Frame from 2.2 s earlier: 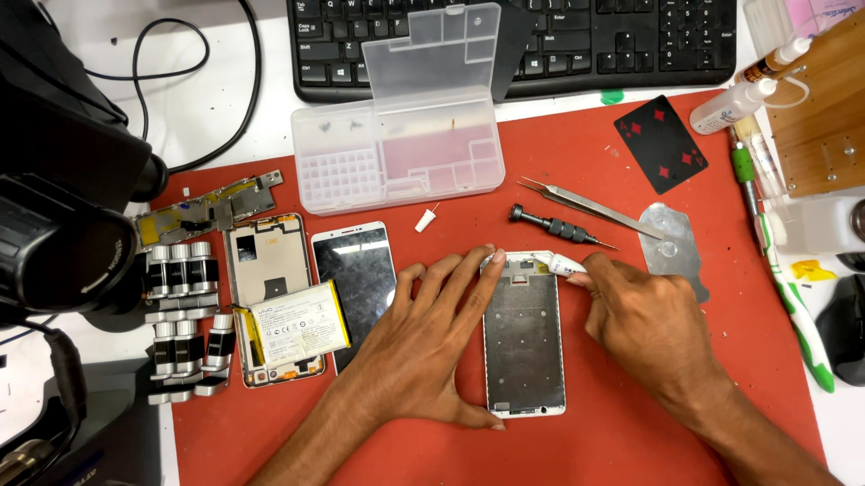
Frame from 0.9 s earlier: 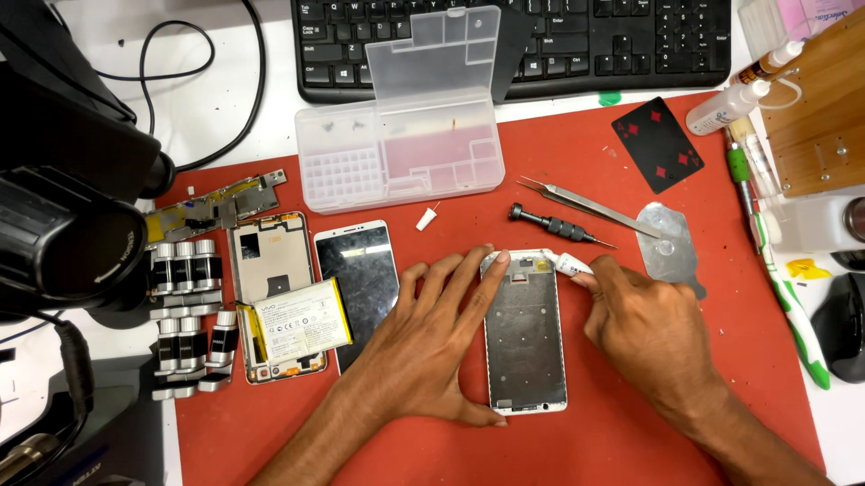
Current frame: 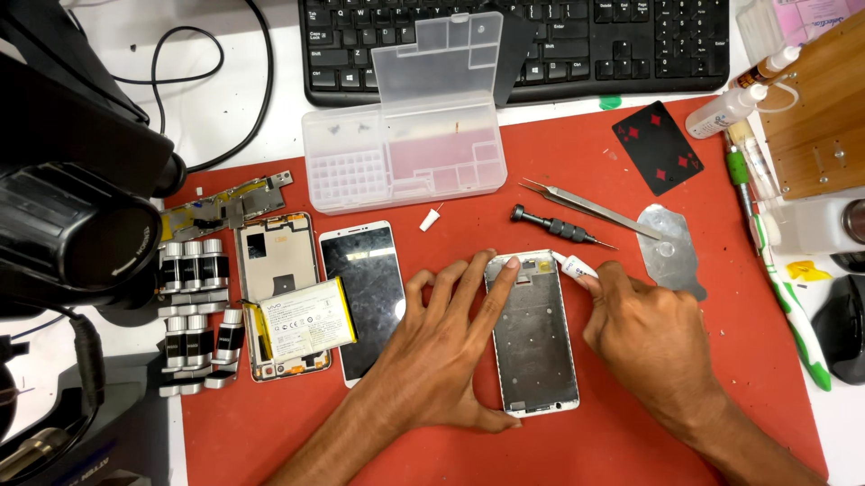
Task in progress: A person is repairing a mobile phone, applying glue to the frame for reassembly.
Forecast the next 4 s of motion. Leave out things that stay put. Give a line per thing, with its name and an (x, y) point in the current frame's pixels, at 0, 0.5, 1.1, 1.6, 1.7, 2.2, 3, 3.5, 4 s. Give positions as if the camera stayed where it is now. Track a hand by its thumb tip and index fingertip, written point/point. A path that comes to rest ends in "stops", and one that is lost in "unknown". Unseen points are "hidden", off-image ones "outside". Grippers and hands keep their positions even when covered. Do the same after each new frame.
white phone frame with gray metal plate: (531, 332) (541, 335) (551, 340) (550, 336) (551, 337) (557, 317) stops
white and red glue tube: (588, 275) (588, 278) (599, 298) (577, 312) (574, 313) (565, 309) (547, 293) (544, 293) (532, 287)
left hand: (513, 426)/(512, 264) (528, 431)/(515, 270) (573, 415)/(505, 271) (508, 360)/(535, 211) (516, 356)/(539, 212) (534, 372)/(493, 234) (481, 339)/(475, 246) (487, 361)/(482, 273) (494, 369)/(479, 269)
right hand: (591, 274)/(616, 299) (589, 275)/(618, 304) (592, 295)/(613, 312) (575, 336)/(580, 314) (578, 331)/(579, 321) (589, 308)/(560, 297) (554, 307)/(550, 283) (537, 307)/(567, 309) (529, 294)/(554, 305)

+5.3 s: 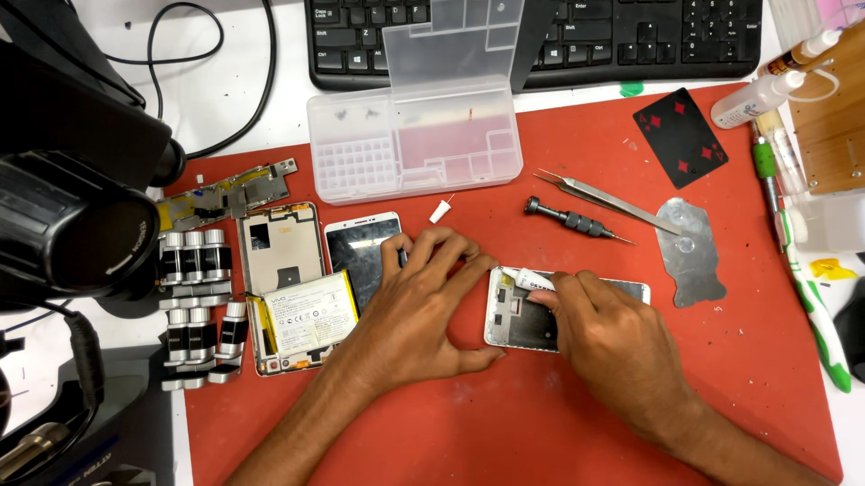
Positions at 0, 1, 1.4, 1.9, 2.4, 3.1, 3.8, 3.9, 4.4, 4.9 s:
white and red glue tube: (543, 285) (544, 287) (546, 286) (553, 287) (558, 287) (564, 289) (572, 291) (573, 290) (579, 292) (580, 293)
right hand: (536, 291)/(573, 313) (538, 296)/(569, 314) (543, 294)/(576, 318) (549, 293)/(579, 320) (556, 291)/(586, 322) (565, 293)/(593, 322) (573, 297)/(597, 319) (573, 297)/(598, 322) (579, 299)/(603, 321) (577, 300)/(604, 325)

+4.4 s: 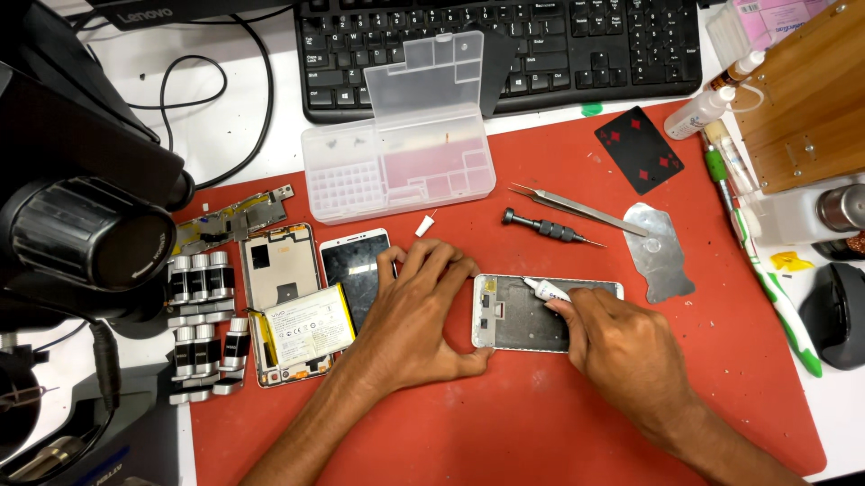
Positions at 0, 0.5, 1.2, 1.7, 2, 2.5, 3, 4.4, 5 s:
white and red glue tube: (558, 294) (559, 295) (564, 297) (565, 298) (565, 298) (567, 301) (571, 302) stops
right hand: (558, 301)/(582, 321) (556, 302)/(583, 324) (561, 302)/(589, 326) (564, 305)/(587, 328) (564, 304)/(585, 326) (564, 307)/(589, 331) stops

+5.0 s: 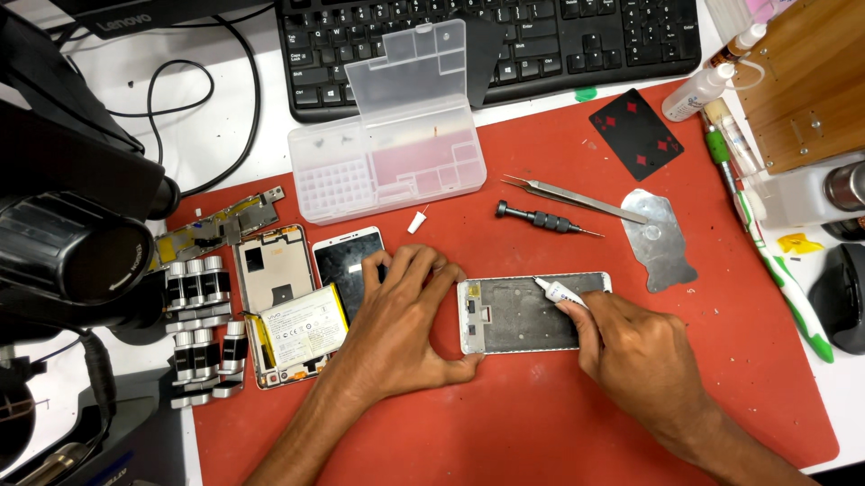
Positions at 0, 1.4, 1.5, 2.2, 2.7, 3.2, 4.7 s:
white and red glue tube: (570, 297) (573, 300) (573, 301) (577, 300) (582, 300) (587, 301) (599, 303)
right hand: (568, 303)/(592, 324) (572, 304)/(595, 330) (572, 304)/(595, 332) (577, 305)/(600, 331) (582, 305)/(605, 330) (585, 304)/(608, 332) (596, 304)/(623, 336)

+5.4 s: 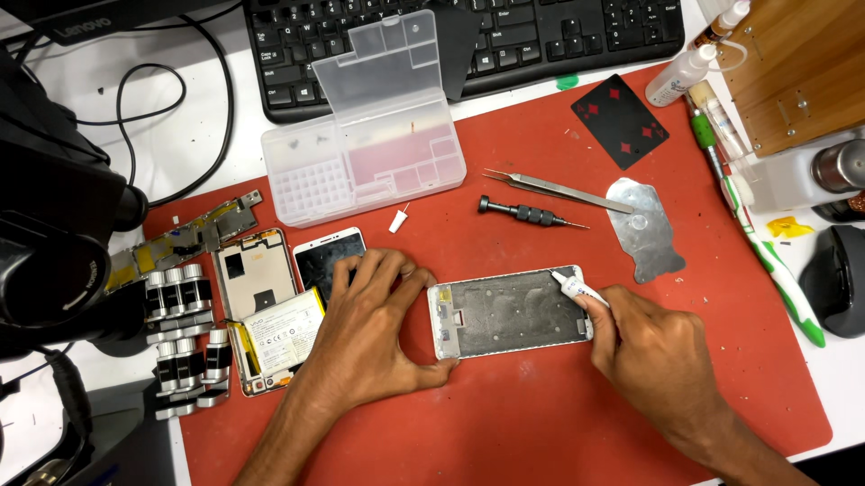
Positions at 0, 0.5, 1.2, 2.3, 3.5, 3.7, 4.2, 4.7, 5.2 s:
white and red glue tube: (589, 294) (594, 294) (600, 294) (609, 295) (610, 297) (612, 296) (615, 298) (617, 302) (619, 306)
right hand: (586, 295)/(612, 327) (594, 293)/(617, 325) (599, 295)/(622, 326) (607, 295)/(623, 313) (608, 296)/(629, 320) (608, 295)/(629, 321) (610, 296)/(631, 322) (616, 300)/(637, 327) (618, 304)/(644, 340)

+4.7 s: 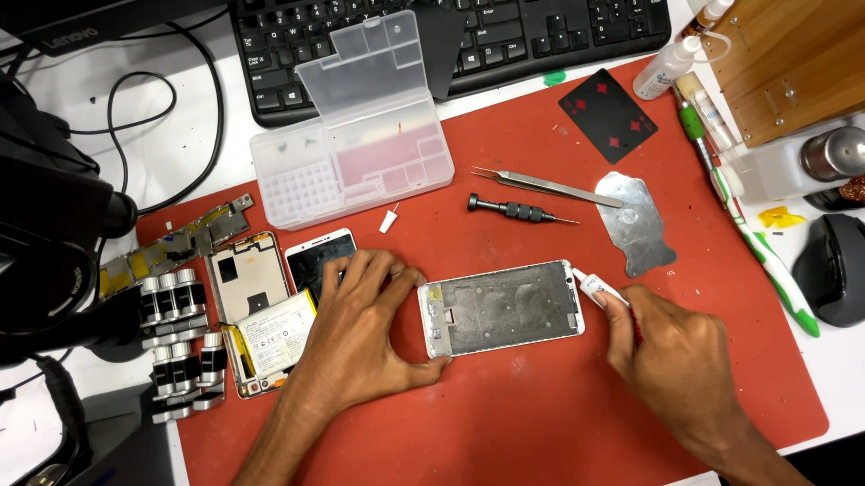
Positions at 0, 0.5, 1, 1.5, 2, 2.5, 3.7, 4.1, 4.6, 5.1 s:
white and red glue tube: (610, 296) (612, 300) (612, 303) (613, 304) (614, 308) (614, 312) (617, 318) (616, 321) (619, 328) (620, 334)
right hand: (608, 294)/(629, 320) (610, 298)/(636, 333) (613, 301)/(634, 329) (616, 302)/(637, 332) (619, 307)/(637, 333) (616, 311)/(638, 340) (620, 317)/(641, 346) (619, 320)/(640, 345) (626, 327)/(641, 351) (626, 331)/(643, 361)

